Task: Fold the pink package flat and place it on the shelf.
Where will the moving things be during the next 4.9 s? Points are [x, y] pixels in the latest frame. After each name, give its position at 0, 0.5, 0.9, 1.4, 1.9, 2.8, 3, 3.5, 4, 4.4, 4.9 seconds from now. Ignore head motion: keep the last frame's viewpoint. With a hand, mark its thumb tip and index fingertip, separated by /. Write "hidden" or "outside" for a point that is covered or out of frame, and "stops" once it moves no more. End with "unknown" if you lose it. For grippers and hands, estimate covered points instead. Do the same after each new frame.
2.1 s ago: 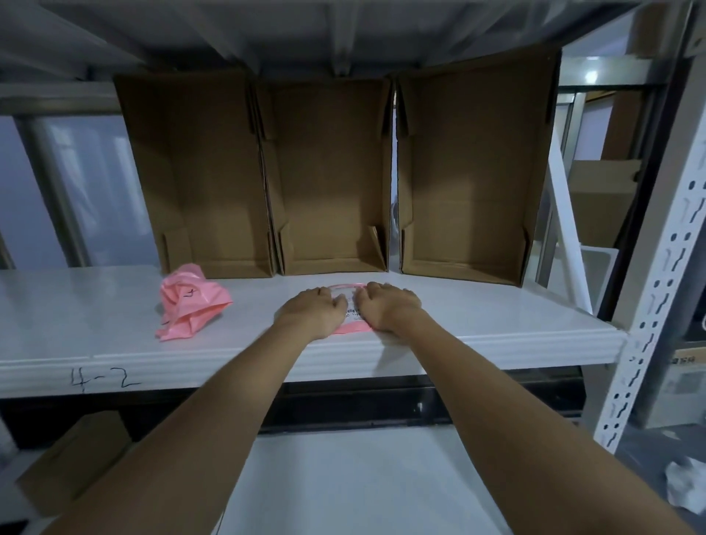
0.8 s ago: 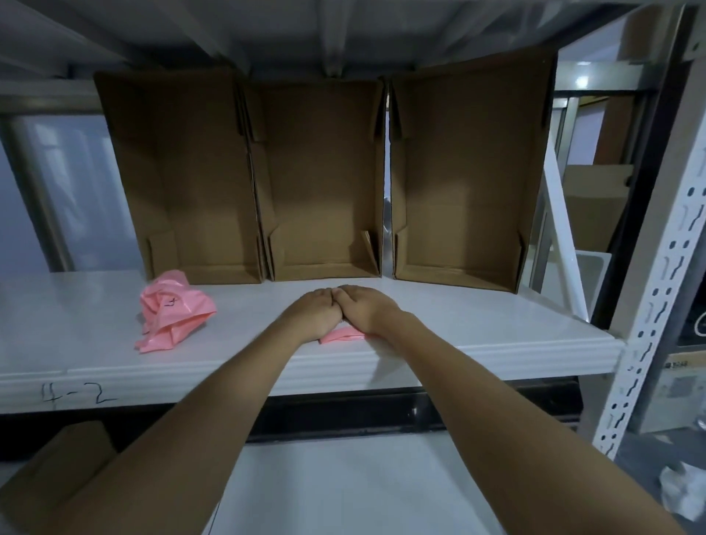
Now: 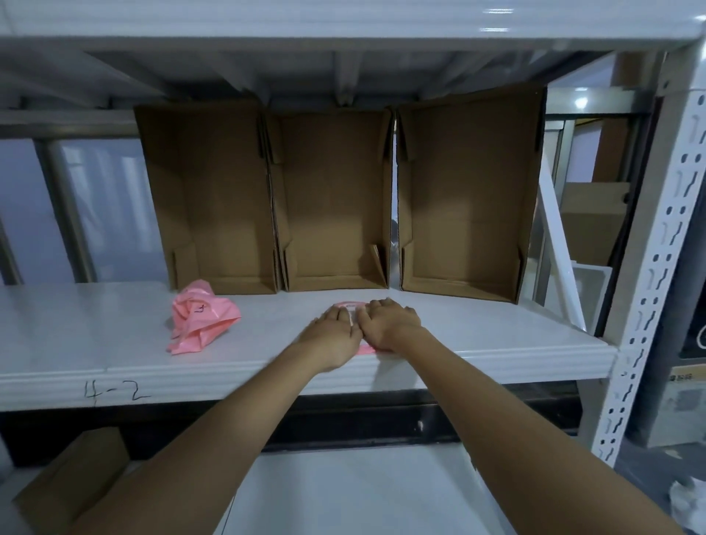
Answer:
pink mailer package with label: [356, 328] [354, 335] [337, 332] [317, 348] stops
pink mailer package with handwritten mark: [202, 317] [202, 317] [202, 317] [202, 317] [202, 317] [295, 321] [299, 331] [273, 324] [270, 304] [267, 304] [265, 324]
left hand: [355, 320]/[343, 304] [356, 335]/[346, 311] [349, 325]/[348, 306] [292, 279]/[284, 270] [141, 288]/[126, 287] [266, 337]/[273, 326] [269, 339]/[276, 327] [244, 325]/[242, 315] [218, 309]/[215, 301] [210, 321]/[202, 309] [254, 279]/[257, 292]
right hand: [359, 306]/[369, 309] [364, 321]/[370, 306] [354, 323]/[359, 308] [317, 290]/[328, 280] [196, 300]/[221, 298] [303, 299]/[308, 318] [331, 282]/[324, 306] [323, 301]/[323, 304] [335, 290]/[334, 291] [339, 282]/[333, 282] [309, 267]/[304, 269]

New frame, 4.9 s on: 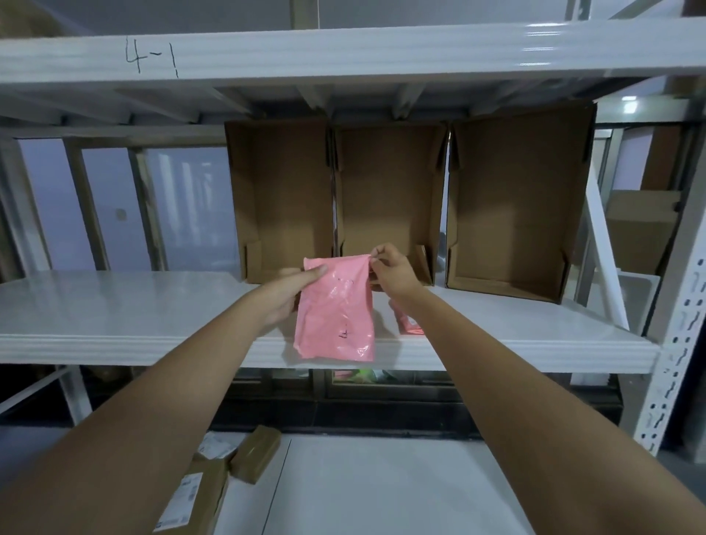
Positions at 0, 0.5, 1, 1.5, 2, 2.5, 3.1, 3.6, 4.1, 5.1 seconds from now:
pink mailer package with handwritten mark: [335, 308] [330, 297] [334, 296] [346, 289] [347, 294] [335, 314] [341, 320] stops
left hand: [333, 269]/[330, 281] [319, 255]/[319, 261] [316, 251]/[316, 254] [340, 254]/[327, 272] [334, 282]/[326, 281] [313, 274]/[302, 275] [347, 318]/[346, 307] [344, 318]/[348, 316] [345, 317]/[352, 305] [345, 323]/[355, 303]
right hand: [374, 261]/[370, 262] [377, 271]/[371, 280] [356, 275]/[360, 285] [372, 269]/[373, 271] [370, 251]/[369, 259] [366, 259]/[369, 264] [336, 279]/[338, 293] [329, 285]/[327, 300] [330, 285]/[330, 304] [332, 298]/[332, 304]

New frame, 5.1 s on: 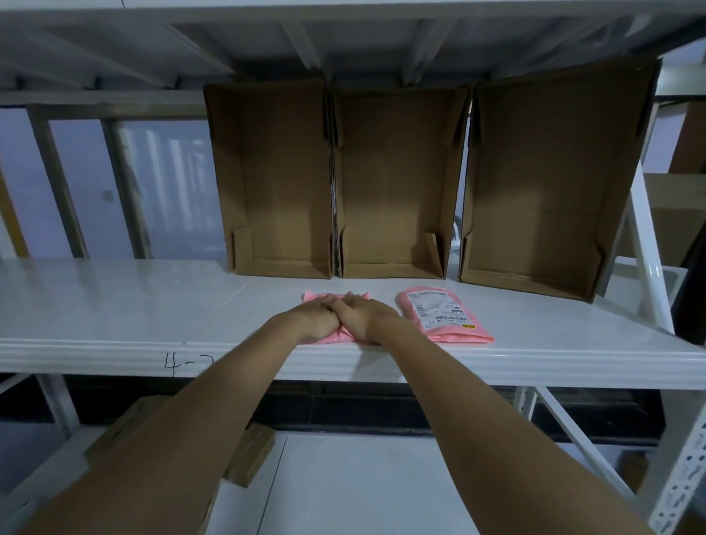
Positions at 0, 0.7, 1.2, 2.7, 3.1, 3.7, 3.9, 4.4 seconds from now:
pink mailer package with handwritten mark: [339, 320] [338, 321] [338, 321] [337, 323] [333, 320] [330, 320] [327, 318] [320, 318]
left hand: [346, 324]/[356, 300] [348, 320]/[358, 301] [354, 318]/[355, 300] [343, 310]/[326, 318] [355, 308]/[355, 313] [322, 312]/[320, 297] [314, 313]/[307, 298] [296, 317]/[311, 315]
right hand: [331, 296]/[330, 301] [328, 295]/[331, 300] [327, 294]/[332, 300] [313, 260]/[307, 291] [331, 266]/[324, 288] [336, 298]/[342, 303] [336, 292]/[342, 300] [351, 315]/[346, 314]

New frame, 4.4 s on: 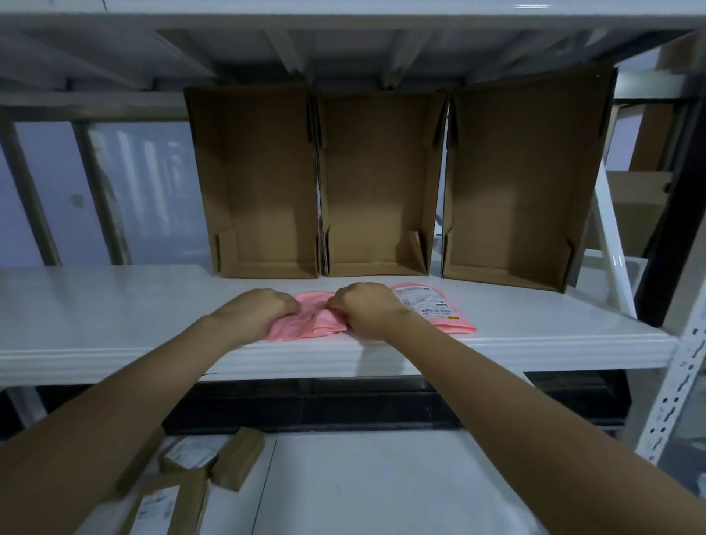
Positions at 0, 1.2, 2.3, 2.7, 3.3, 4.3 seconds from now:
pink mailer package with handwritten mark: [310, 317] [330, 271] [333, 326] [334, 328] [326, 317] [326, 313]
left hand: [286, 317]/[301, 314] [296, 267]/[303, 274] [298, 309]/[284, 318] [345, 321]/[339, 324] [344, 323]/[342, 286] [317, 311]/[312, 291]
right hand: [340, 313]/[335, 312] [342, 282]/[344, 275] [353, 301]/[368, 294] [327, 282]/[331, 278] [313, 303]/[323, 286] [325, 317]/[337, 290]

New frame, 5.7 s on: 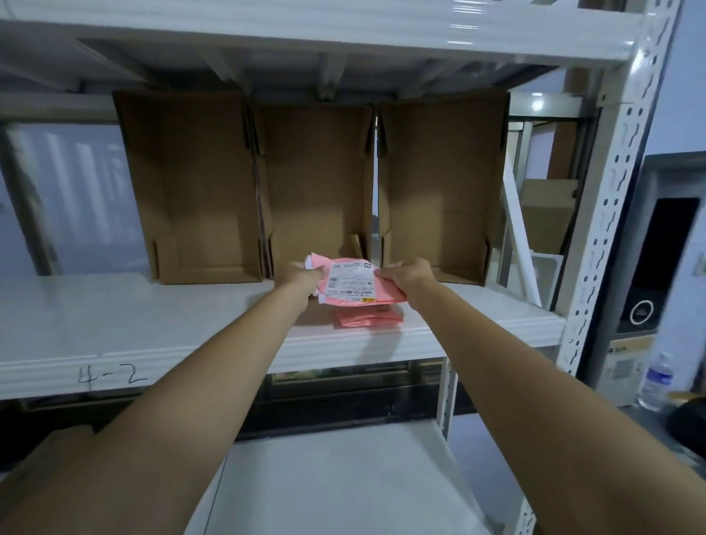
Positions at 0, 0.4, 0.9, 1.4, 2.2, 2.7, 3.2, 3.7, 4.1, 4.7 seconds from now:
pink mailer package with handwritten mark: [353, 281] [367, 287] [362, 297] [386, 296] [340, 406] [363, 527] outside outside outside outside
left hand: [327, 267]/[319, 269] [336, 272]/[327, 279] [346, 294]/[336, 294] [358, 289]/[345, 287] [332, 372]/[334, 352] [344, 473]/[344, 440] outside outside outside outside
right hand: [370, 275]/[381, 276] [383, 275]/[392, 277] [363, 299]/[382, 296] [373, 296]/[379, 294] [350, 371]/[350, 359] [369, 466]/[361, 446] outside outside outside outside

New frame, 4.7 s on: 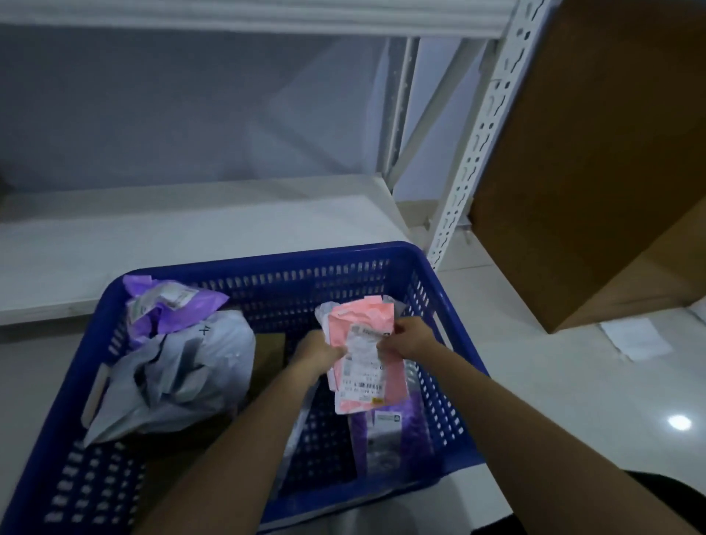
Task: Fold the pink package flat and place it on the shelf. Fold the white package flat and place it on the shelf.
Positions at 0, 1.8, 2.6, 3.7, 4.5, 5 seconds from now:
pink mailer package with handwritten mark: [365, 355] [392, 433] [394, 410] stops
crumpled white mailer package: [176, 377] [176, 377] [176, 377] [176, 377] [192, 369] [195, 339]
purple mailer package: [168, 306] [168, 306] [168, 306] [168, 306] [176, 304] [165, 277]
left hand: [345, 347]/[342, 348] [357, 414]/[341, 409] [270, 284]/[257, 259] [168, 320]/[158, 289] [153, 316]/[156, 301] [156, 306]/[156, 295]
right hand: [377, 349]/[382, 342] [406, 408]/[417, 397] [307, 319]/[319, 291] [203, 315]/[261, 309] [215, 347]/[214, 346] [213, 319]/[214, 320]

